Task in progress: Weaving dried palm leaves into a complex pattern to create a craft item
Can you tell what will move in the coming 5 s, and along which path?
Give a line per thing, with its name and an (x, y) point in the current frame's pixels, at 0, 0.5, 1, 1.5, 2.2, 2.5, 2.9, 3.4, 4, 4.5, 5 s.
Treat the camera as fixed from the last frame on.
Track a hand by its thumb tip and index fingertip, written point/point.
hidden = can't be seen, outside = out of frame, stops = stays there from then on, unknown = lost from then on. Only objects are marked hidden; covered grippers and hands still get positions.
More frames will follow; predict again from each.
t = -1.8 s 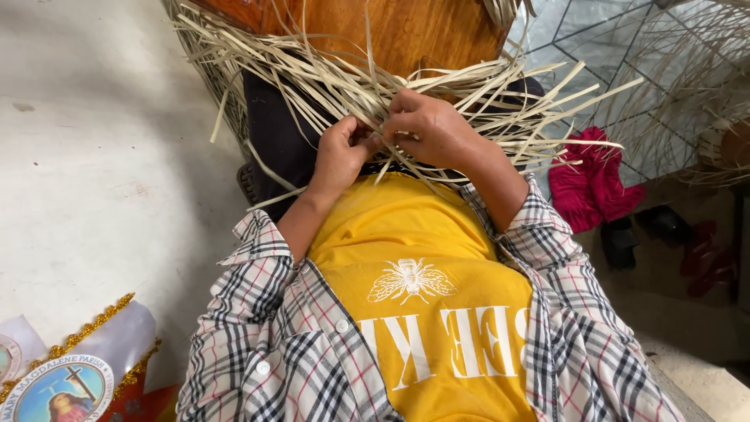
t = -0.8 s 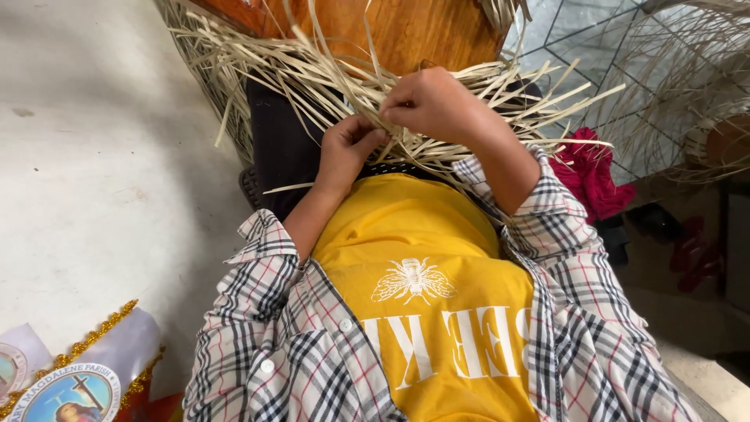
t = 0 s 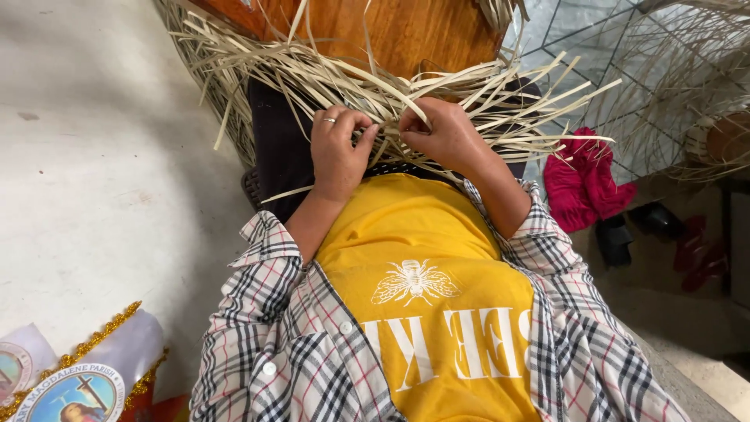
woven palm leaf piece: (393, 120) (392, 121) (405, 119) (403, 109) (404, 116) (404, 119) (400, 121) (406, 119) (408, 116) (408, 105) (395, 117)
left hand: (376, 125)/(365, 126) (372, 126)/(373, 126) (378, 130)/(371, 143) (359, 82)/(357, 95) (395, 131)/(391, 133) (389, 134)/(390, 130) (393, 133)/(392, 134) (395, 116)/(377, 115) (388, 115)/(383, 116) (410, 137)/(409, 120) (365, 122)/(355, 124)
right hand: (402, 138)/(400, 129) (398, 145)/(407, 138) (543, 117)/(617, 68) (398, 140)/(400, 130) (397, 111)/(393, 66) (416, 109)/(410, 85) (405, 109)/(410, 106) (403, 161)/(409, 158) (418, 130)/(427, 131) (409, 160)/(397, 151) (403, 120)/(395, 123)

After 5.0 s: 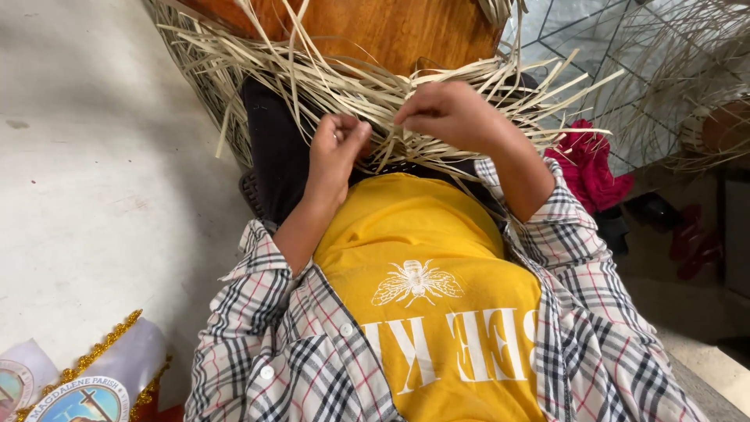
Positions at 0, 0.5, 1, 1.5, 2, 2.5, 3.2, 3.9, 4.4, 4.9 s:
woven palm leaf piece: (396, 120) (391, 122) (394, 123) (393, 122) (393, 122) (395, 125) (403, 121) (402, 118) (403, 115) (408, 109)
left hand: (365, 125)/(356, 127) (393, 133)/(384, 149) (390, 128)/(386, 136) (394, 125)/(388, 139) (381, 122)/(379, 139) (391, 129)/(369, 155) (387, 133)/(378, 153) (392, 129)/(358, 151) (379, 137)/(377, 136) (393, 150)/(395, 131)
right hand: (404, 123)/(395, 126) (381, 129)/(375, 120) (406, 128)/(396, 126) (386, 131)/(386, 120) (384, 120)/(393, 119) (401, 114)/(386, 118) (419, 164)/(423, 161) (437, 118)/(440, 115) (466, 68)/(519, 9) (395, 171)/(400, 168)

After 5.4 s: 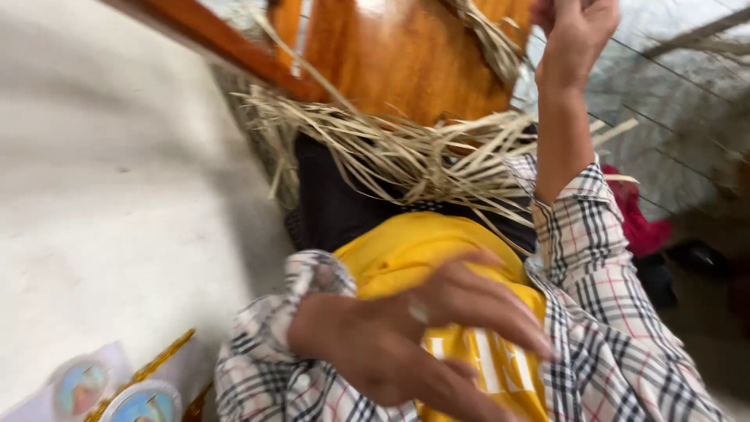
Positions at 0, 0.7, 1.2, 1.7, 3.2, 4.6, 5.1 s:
single brownish palm strip: hidden (450, 68) (418, 63) (462, 84) stops
left hand: (453, 264)/(443, 220) outside/(531, 412) (363, 407)/(419, 400) (375, 160)/(368, 161) (162, 108)/(171, 102) (367, 207)/(366, 211) (385, 186)/(386, 183)
right hand: outside (473, 87)/(466, 86) (460, 81)/(461, 80) (417, 174)/(428, 171) (433, 140)/(438, 147) (393, 210)/(401, 207) (396, 195)/(403, 193)

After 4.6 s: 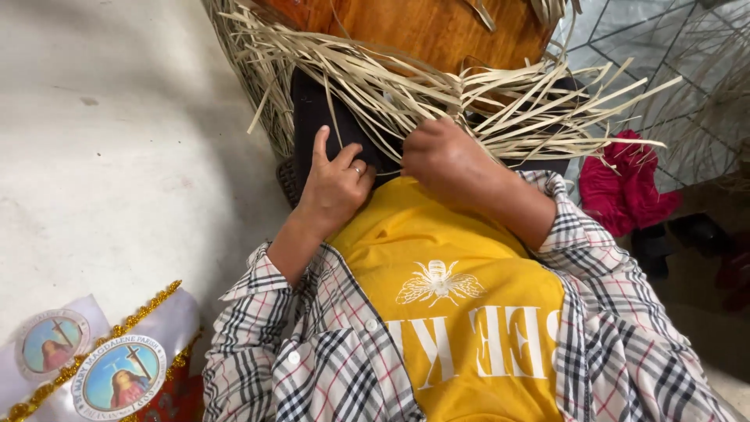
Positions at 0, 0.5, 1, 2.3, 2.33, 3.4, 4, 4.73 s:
woven palm leaf piece: (457, 108) (456, 108) (458, 112) (457, 110) (455, 111) (448, 110) (441, 114) (443, 116)
left hand: (372, 166)/(370, 170) (395, 144)/(396, 140) (181, 107)/(161, 67) (448, 170)/(446, 160) (449, 167)/(445, 159) (437, 126)/(405, 148) (441, 131)/(440, 143) (448, 186)/(426, 190)
right hand: (400, 172)/(410, 170) (406, 155)/(414, 153) (401, 156)/(409, 158) (498, 108)/(497, 99) (492, 114)/(495, 102) (429, 169)/(451, 145) (434, 135)/(455, 136) (441, 130)/(441, 126)

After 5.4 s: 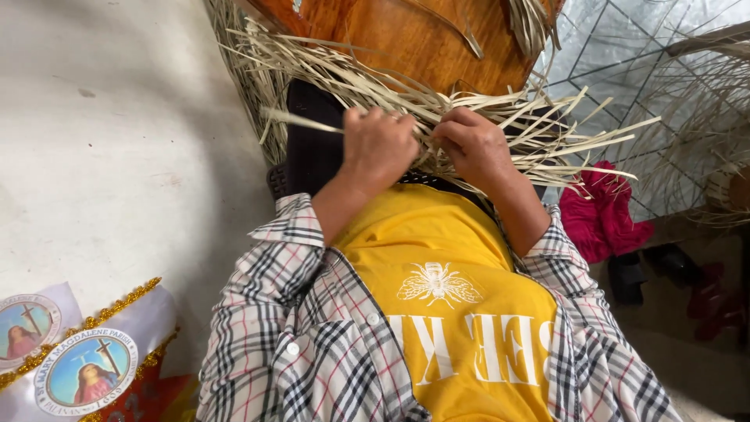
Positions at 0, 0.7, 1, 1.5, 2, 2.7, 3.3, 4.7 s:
woven palm leaf piece: (434, 127) (434, 125) (447, 124) (446, 129) (445, 129) (444, 130) (453, 130) (430, 137)
left hand: (407, 137)/(409, 132) (346, 106)/(343, 110) (432, 135)/(421, 136) (430, 127)/(426, 142) (437, 130)/(436, 132) (433, 131)/(437, 139) (441, 141)/(434, 149) (430, 163)/(423, 177)
right hand: (433, 135)/(433, 137) (439, 134)/(438, 129) (458, 120)/(462, 112) (456, 145)/(458, 143) (441, 143)/(445, 145) (445, 146)/(447, 147) (500, 89)/(485, 97) (441, 146)/(434, 138)

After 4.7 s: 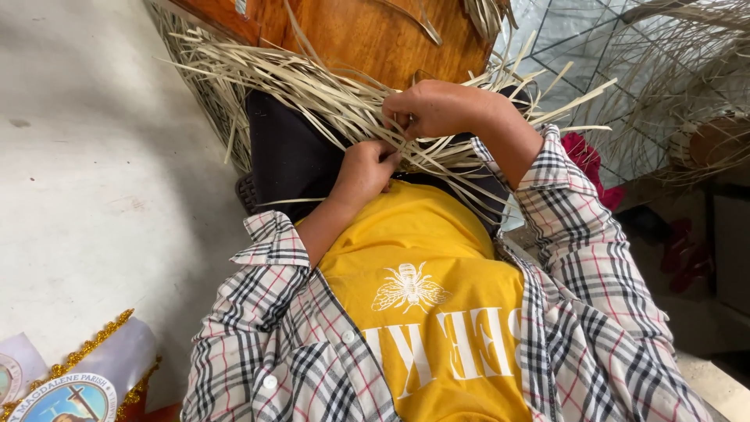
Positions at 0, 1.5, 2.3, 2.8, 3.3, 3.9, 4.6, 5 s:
woven palm leaf piece: (398, 129) (388, 124) (406, 114) (414, 112) (411, 107) (444, 114) (426, 113) (426, 109)
left hand: (402, 155)/(396, 170) (365, 155)/(360, 154) (390, 150)/(381, 149) (370, 144)/(382, 130) (348, 152)/(353, 93) (463, 94)/(420, 128) (416, 111)/(395, 134) (405, 141)/(403, 131)
right hand: (411, 137)/(403, 129) (389, 126)/(372, 110) (457, 146)/(464, 127) (448, 112)/(436, 61) (568, 154)/(584, 96) (442, 139)/(443, 130) (422, 132)/(414, 120) (431, 129)/(422, 131)

